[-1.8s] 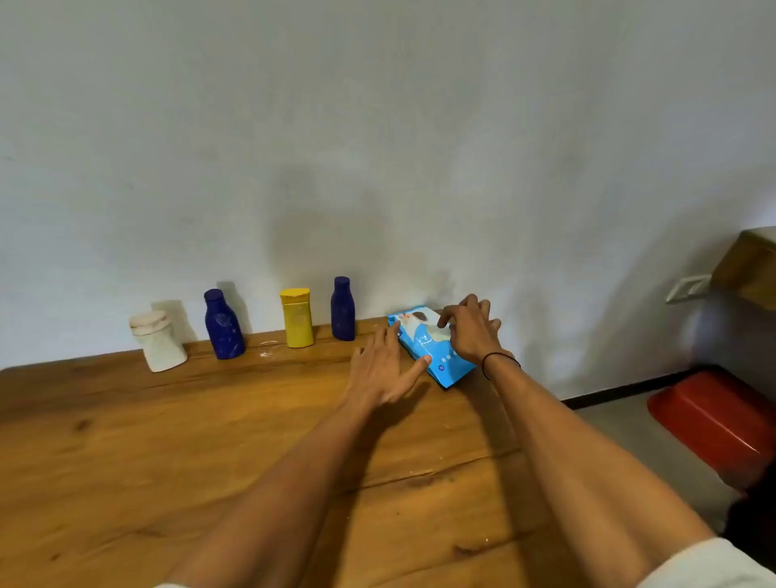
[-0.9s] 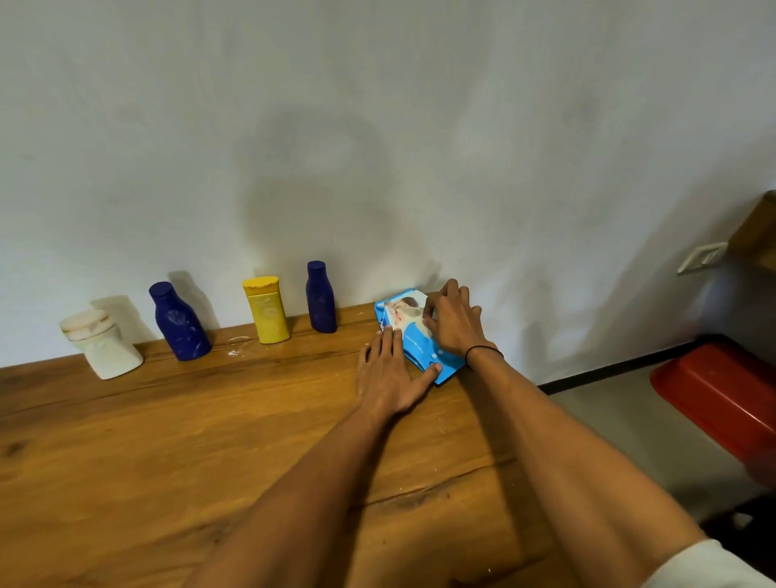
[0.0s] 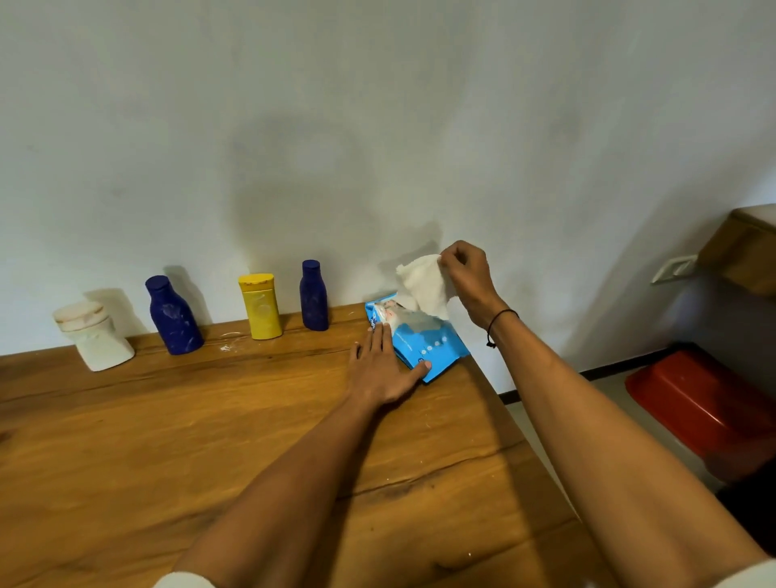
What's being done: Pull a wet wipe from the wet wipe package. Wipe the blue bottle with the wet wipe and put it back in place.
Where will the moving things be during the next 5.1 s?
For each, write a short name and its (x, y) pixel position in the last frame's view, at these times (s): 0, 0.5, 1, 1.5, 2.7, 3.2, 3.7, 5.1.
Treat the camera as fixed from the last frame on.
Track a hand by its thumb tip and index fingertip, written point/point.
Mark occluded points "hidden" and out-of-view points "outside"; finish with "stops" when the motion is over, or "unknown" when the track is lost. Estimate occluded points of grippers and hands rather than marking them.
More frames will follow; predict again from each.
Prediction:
white wet wipe: (424, 285) (379, 323) (326, 355) (338, 365) (349, 339) (363, 327) (382, 315) (208, 443)
blue plastic bottle: (314, 297) (314, 297) (314, 297) (314, 297) (314, 297) (313, 304) (336, 322) (211, 449)
left hand: (430, 358)/(386, 321) (378, 328)/(368, 311) (320, 344)/(306, 324) (311, 366)/(325, 353) (337, 327)/(321, 317) (302, 287)/(324, 257) (311, 285)/(312, 276) (131, 376)/(180, 365)
right hand: (445, 259)/(444, 267) (396, 299)/(400, 305) (334, 338)/(341, 329) (340, 339)/(340, 335) (356, 334)/(362, 320) (371, 325)/(376, 315) (390, 315)/(401, 305) (239, 497)/(187, 442)

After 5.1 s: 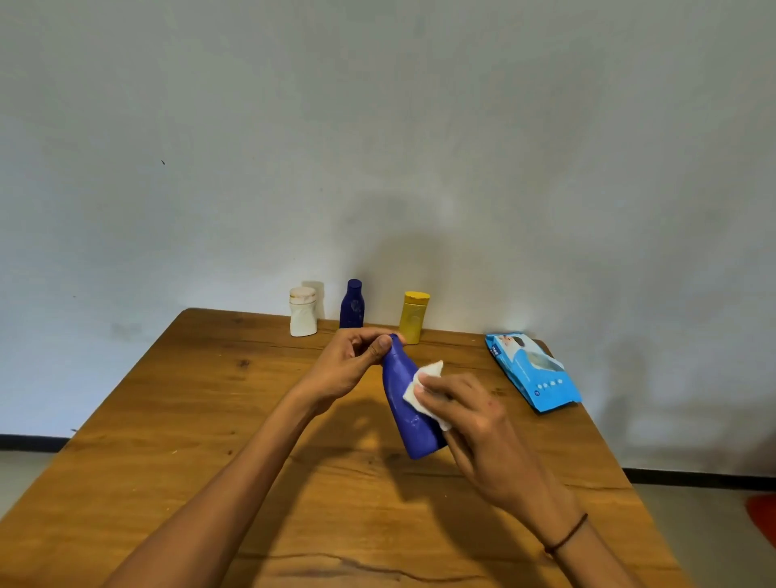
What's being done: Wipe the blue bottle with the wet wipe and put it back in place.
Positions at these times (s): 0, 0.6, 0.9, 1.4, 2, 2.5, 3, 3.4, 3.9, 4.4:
white wet wipe: (424, 388) (420, 391) (408, 400) (397, 440) (396, 426) (393, 439) (397, 448) (394, 431) (400, 457) (385, 414)
blue plastic bottle: (410, 398) (408, 419) (406, 427) (394, 429) (379, 432) (370, 430) (367, 425) (371, 416) (362, 441) (376, 425)
left hand: (388, 335)/(404, 337) (401, 348)/(411, 355) (405, 357)/(412, 365) (391, 367)/(398, 375) (369, 365)/(380, 373) (357, 365)/(371, 369) (345, 363)/(361, 367) (338, 366)/(354, 357) (330, 440)/(344, 408) (338, 442)/(335, 393)
right hand: (433, 429)/(418, 382) (421, 441)/(409, 399) (418, 465)/(393, 422) (411, 496)/(383, 462) (406, 472)/(384, 434) (405, 480)/(384, 444) (410, 487)/(390, 451) (377, 462)/(401, 404) (409, 471)/(405, 444) (362, 493)/(373, 435)

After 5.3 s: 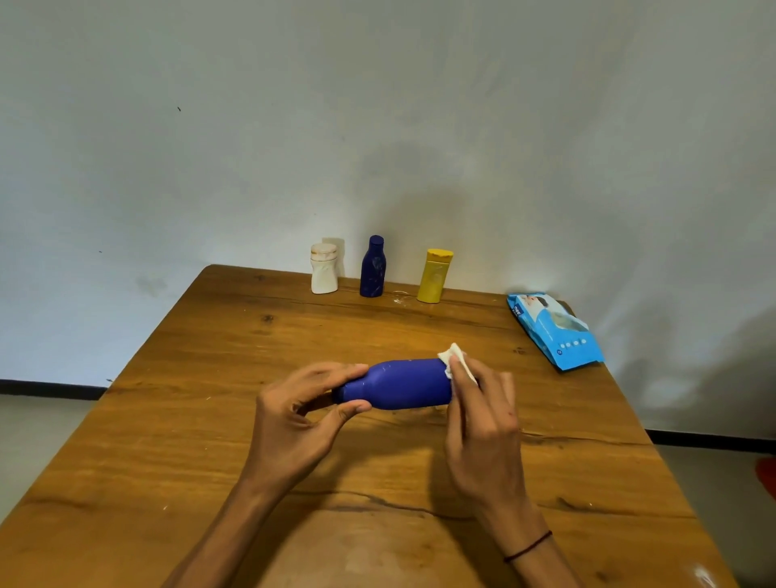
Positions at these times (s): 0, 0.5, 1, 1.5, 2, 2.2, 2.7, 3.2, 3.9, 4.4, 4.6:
white wet wipe: (455, 360) (418, 374) (401, 380) (397, 382) (395, 381) (379, 387) (391, 377) (382, 380) (414, 389) (395, 388) (389, 386)
blue plastic bottle: (400, 384) (386, 393) (381, 401) (377, 409) (378, 407) (366, 410) (369, 399) (366, 391) (373, 393) (368, 397) (365, 393)
left hand: (366, 404)/(357, 362) (363, 411)/(366, 383) (362, 419)/(352, 384) (360, 424)/(347, 392) (362, 417)/(349, 386) (363, 421)/(354, 390) (354, 412)/(342, 383) (338, 397)/(327, 373) (342, 395)/(332, 370) (341, 390)/(334, 370) (342, 379)/(339, 366)
right hand: (455, 398)/(456, 353) (433, 404)/(418, 358) (412, 406)/(401, 369) (405, 391)/(395, 373) (403, 393)/(392, 375) (388, 409)/(373, 386) (400, 407)/(383, 377) (387, 413)/(373, 381) (422, 427)/(414, 386) (395, 423)/(389, 384) (386, 411)/(387, 378)

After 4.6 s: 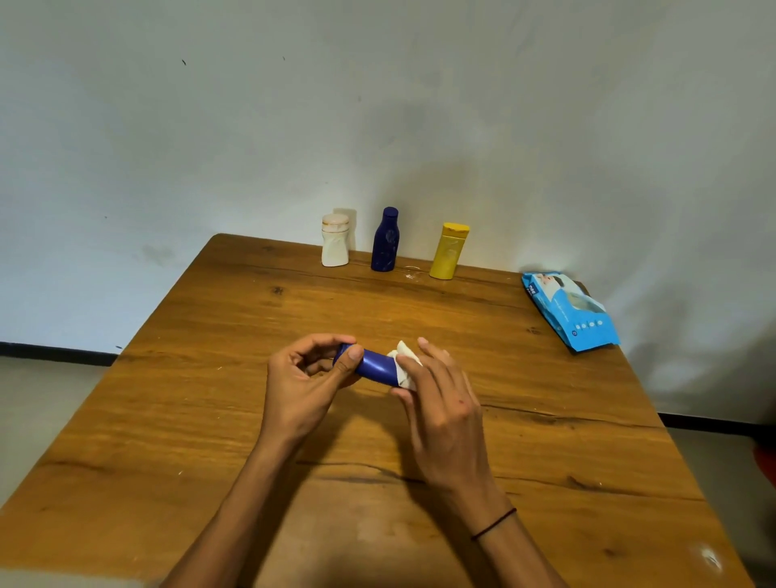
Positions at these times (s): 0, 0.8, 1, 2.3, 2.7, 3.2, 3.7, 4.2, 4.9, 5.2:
white wet wipe: (405, 363) (415, 375) (407, 332) (382, 366) (393, 365) (378, 397) (358, 418) (364, 378) (351, 405) (412, 311)
blue plastic bottle: (382, 369) (390, 373) (386, 369) (380, 366) (385, 371) (387, 367) (386, 365) (386, 365) (389, 364) (394, 384)
left hand: (359, 354)/(355, 341) (384, 370)/(393, 347) (376, 360)/(393, 348) (365, 358)/(405, 375) (371, 363)/(410, 378) (370, 365)/(409, 378) (365, 369)/(415, 387) (369, 375)/(406, 375) (370, 387)/(403, 382) (384, 384)/(419, 382)
right hand: (402, 387)/(404, 354) (404, 370)/(419, 339) (403, 361)/(406, 318) (397, 379)/(384, 367) (407, 379)/(394, 368) (396, 405)/(382, 400) (374, 435)/(360, 428) (379, 392)/(368, 380) (364, 423)/(354, 410) (421, 327)/(416, 310)

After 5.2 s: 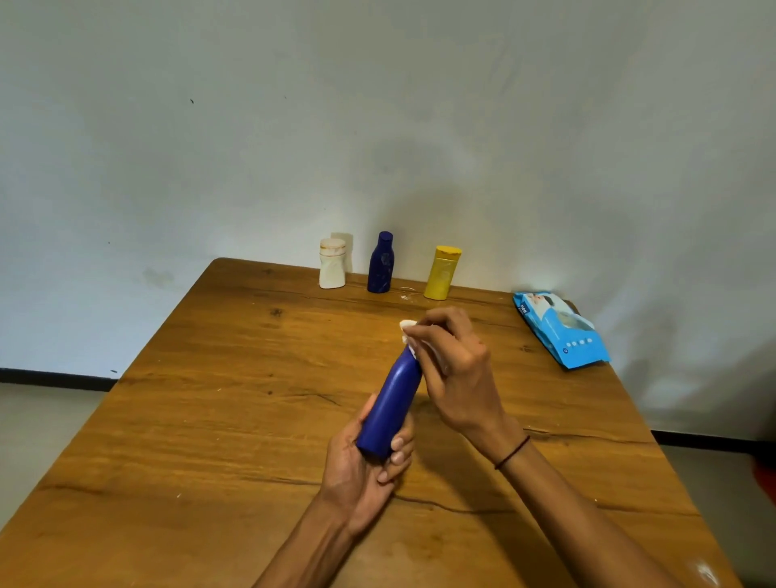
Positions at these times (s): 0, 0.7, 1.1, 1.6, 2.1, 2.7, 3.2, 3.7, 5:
white wet wipe: (407, 330) (398, 354) (365, 426) (378, 395) (393, 361) (384, 350) (390, 354) (370, 412) (365, 432)
blue plastic bottle: (392, 401) (392, 397) (390, 383) (383, 375) (389, 382) (388, 385) (396, 389) (380, 376) (387, 384)
left hand: (382, 402)/(416, 399) (391, 400)/(400, 365) (368, 388)/(395, 372) (362, 378)/(385, 369) (370, 380)/(406, 378) (368, 384)/(397, 364) (385, 387)/(394, 359) (370, 380)/(371, 343) (364, 380)/(391, 384)
right hand: (417, 345)/(411, 329) (409, 370)/(402, 353) (384, 441)/(370, 432) (397, 409)/(385, 398) (407, 378)/(397, 367) (398, 369)/(391, 357) (402, 370)/(397, 357) (387, 423)/(376, 414) (384, 443)/(370, 431)

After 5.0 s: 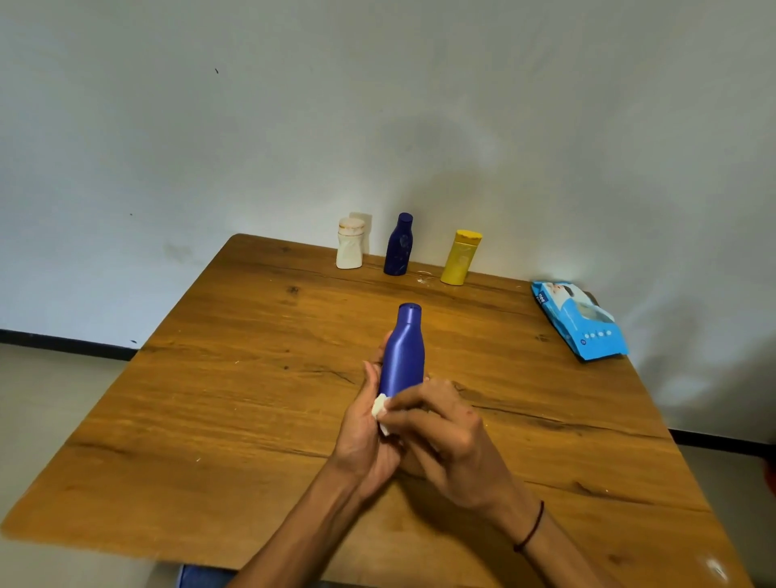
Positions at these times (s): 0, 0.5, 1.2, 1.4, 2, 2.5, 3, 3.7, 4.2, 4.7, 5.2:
white wet wipe: (381, 410) (367, 392) (374, 406) (400, 336) (403, 332) (390, 360) (369, 405) (386, 394) (399, 332) (385, 386) (373, 405)
blue plastic bottle: (403, 365) (394, 358) (393, 361) (398, 371) (404, 371) (398, 367) (385, 366) (381, 363) (396, 364) (389, 358) (378, 359)
left hand: (382, 359)/(405, 366) (358, 358)/(406, 361) (365, 353)/(407, 365) (374, 361)/(409, 371) (383, 358)/(408, 361) (376, 357)/(403, 361) (375, 355)/(406, 374) (367, 346)/(407, 350) (383, 349)/(409, 348) (369, 346)/(411, 355) (358, 351)/(400, 355)
right hand: (399, 421)/(386, 409) (391, 411)/(378, 404) (391, 409)/(382, 410) (409, 348)/(405, 342) (414, 343)/(406, 331) (407, 368)/(399, 354) (385, 413)/(376, 402) (398, 410)/(394, 403) (410, 348)/(405, 332) (409, 390)/(393, 382) (391, 416)/(379, 410)

